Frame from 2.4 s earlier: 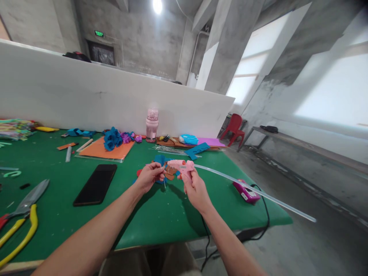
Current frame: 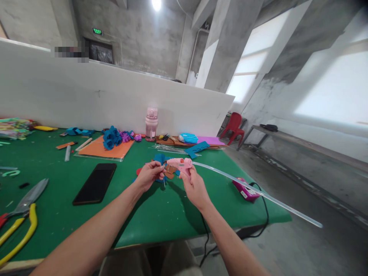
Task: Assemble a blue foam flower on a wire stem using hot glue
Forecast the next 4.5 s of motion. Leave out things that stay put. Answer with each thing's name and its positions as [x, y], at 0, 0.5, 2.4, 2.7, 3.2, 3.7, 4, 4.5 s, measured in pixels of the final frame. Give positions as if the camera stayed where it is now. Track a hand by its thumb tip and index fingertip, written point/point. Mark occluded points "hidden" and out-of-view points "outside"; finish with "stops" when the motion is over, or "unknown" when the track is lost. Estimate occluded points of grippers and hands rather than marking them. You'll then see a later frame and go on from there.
pink hot glue gun: [182, 165] [182, 165] [186, 167] [184, 167] [185, 167] [183, 166] [195, 166] [204, 171]
right hand: [184, 173]/[183, 163] [183, 174]/[183, 163] [186, 172]/[184, 169] [184, 171]/[183, 167] [186, 172]/[183, 167] [183, 172]/[181, 169] [195, 169]/[193, 168] [205, 171]/[206, 181]

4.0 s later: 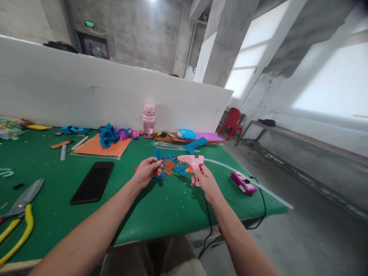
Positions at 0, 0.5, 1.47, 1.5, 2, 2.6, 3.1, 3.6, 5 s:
pink hot glue gun: [193, 163] [202, 167] [204, 171] stops
blue foam flower bud on wire stem: [157, 156] [156, 152] [154, 146] [152, 146] [152, 153] [143, 149] [153, 156] [153, 155] [165, 165]
blue foam petal piece: hidden hidden [155, 168] [155, 168] [156, 170] [154, 166] [156, 169] [155, 171] [161, 187]
left hand: [163, 162]/[158, 163] [162, 160]/[157, 161] [154, 155]/[150, 156] [154, 155]/[150, 156] [158, 162]/[156, 163] [151, 156]/[148, 159] [159, 161]/[158, 161] [160, 162]/[159, 161] [166, 176]/[163, 176]
right hand: [193, 166]/[191, 164] [203, 167]/[204, 177] [163, 169]/[163, 168] [164, 168]/[164, 166] [161, 170]/[161, 164] [170, 158]/[168, 161] [164, 158]/[158, 163] [160, 172]/[163, 176] [214, 174]/[214, 179]

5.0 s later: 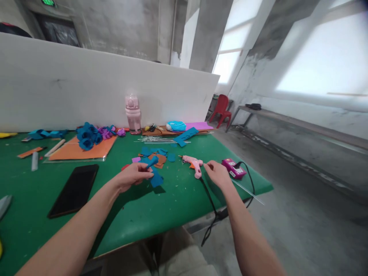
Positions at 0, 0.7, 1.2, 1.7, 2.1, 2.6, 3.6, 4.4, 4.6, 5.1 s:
pink hot glue gun: [194, 163] [199, 161] [183, 175] [165, 183] [162, 183] [162, 182] [162, 182] [165, 181] stops
blue foam flower bud on wire stem: [152, 163] [150, 166] [152, 170] stops
left hand: [154, 174]/[151, 174] [153, 177]/[146, 181] [148, 181]/[144, 182] stops
right hand: [204, 165]/[205, 169] [201, 168]/[201, 167] [185, 181]/[179, 178] [167, 193]/[164, 188] [166, 191]/[161, 185] [165, 191]/[160, 183] [165, 191]/[159, 180] [168, 190]/[163, 184] [169, 190]/[164, 185] [169, 188]/[169, 189]

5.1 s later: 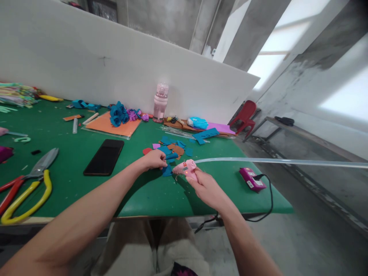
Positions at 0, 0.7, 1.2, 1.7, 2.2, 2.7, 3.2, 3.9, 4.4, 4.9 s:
pink hot glue gun: [186, 169] [188, 169] [184, 170] [181, 170] [184, 170] [187, 169] [189, 170] [219, 161] [215, 161] [216, 166]
blue foam flower bud on wire stem: [171, 156] [171, 156] [172, 156] [172, 156] [172, 156] [172, 156] [172, 156] [170, 152] [171, 151] [170, 143]
left hand: [165, 166]/[162, 166] [165, 166]/[162, 166] [166, 166]/[163, 165] [167, 166]/[163, 165] [167, 166]/[163, 165] [165, 166]/[163, 166] [166, 166]/[163, 166] [171, 162]/[165, 162] [171, 162]/[165, 162] [171, 151]/[166, 152]
right hand: [189, 177]/[187, 179] [191, 177]/[190, 181] [187, 179]/[185, 181] [185, 179]/[181, 178] [187, 178]/[185, 181] [190, 176]/[189, 180] [192, 178]/[191, 182] [218, 163]/[215, 166] [215, 161]/[215, 170] [195, 144]/[191, 149]

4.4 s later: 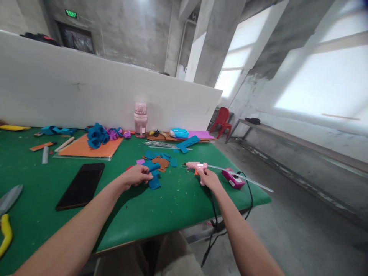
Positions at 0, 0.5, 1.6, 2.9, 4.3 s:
blue foam flower bud on wire stem: [154, 166] [152, 159] [146, 147] [153, 206] [171, 244]
blue foam petal piece: [154, 182] [154, 182] [157, 160] [173, 209] [181, 248]
left hand: [156, 177]/[150, 179] [153, 167]/[149, 168] [146, 154]/[145, 157] [161, 224]/[158, 224] [176, 275]/[171, 265]
right hand: [198, 169]/[200, 177] [176, 156]/[173, 162] [166, 154]/[168, 158] [176, 202]/[175, 209] [184, 240]/[181, 245]

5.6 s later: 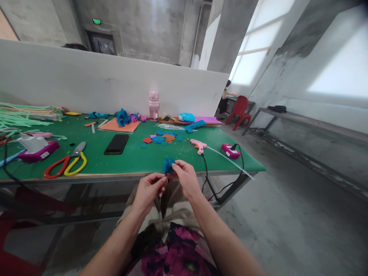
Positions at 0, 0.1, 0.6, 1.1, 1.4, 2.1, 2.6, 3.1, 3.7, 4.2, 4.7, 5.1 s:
blue foam flower bud on wire stem: [168, 166] [168, 166] [168, 166] [167, 166] [167, 167] [167, 170] [168, 166] [164, 168] [163, 169] [161, 170] [158, 169] [158, 169]
blue foam petal piece: [170, 166] [170, 166] [169, 165] [169, 166] [167, 167] [168, 170] [169, 167] [165, 169] [164, 170] [162, 171] [158, 170] [159, 169]
left hand: [168, 178]/[168, 179] [168, 178]/[168, 179] [168, 178]/[167, 178] [168, 178]/[167, 178] [165, 178]/[165, 178] [164, 179]/[165, 179] [163, 176]/[162, 174] [162, 174]/[163, 174] stops
right hand: [171, 164]/[170, 168] [171, 164]/[170, 168] [171, 168]/[169, 170] [168, 174]/[166, 170] [165, 176]/[164, 170] [164, 179]/[164, 173] [166, 175]/[167, 168] [164, 178]/[164, 174] [164, 178]/[164, 175] [163, 180]/[163, 177] [163, 178]/[164, 175] [163, 178]/[164, 173]

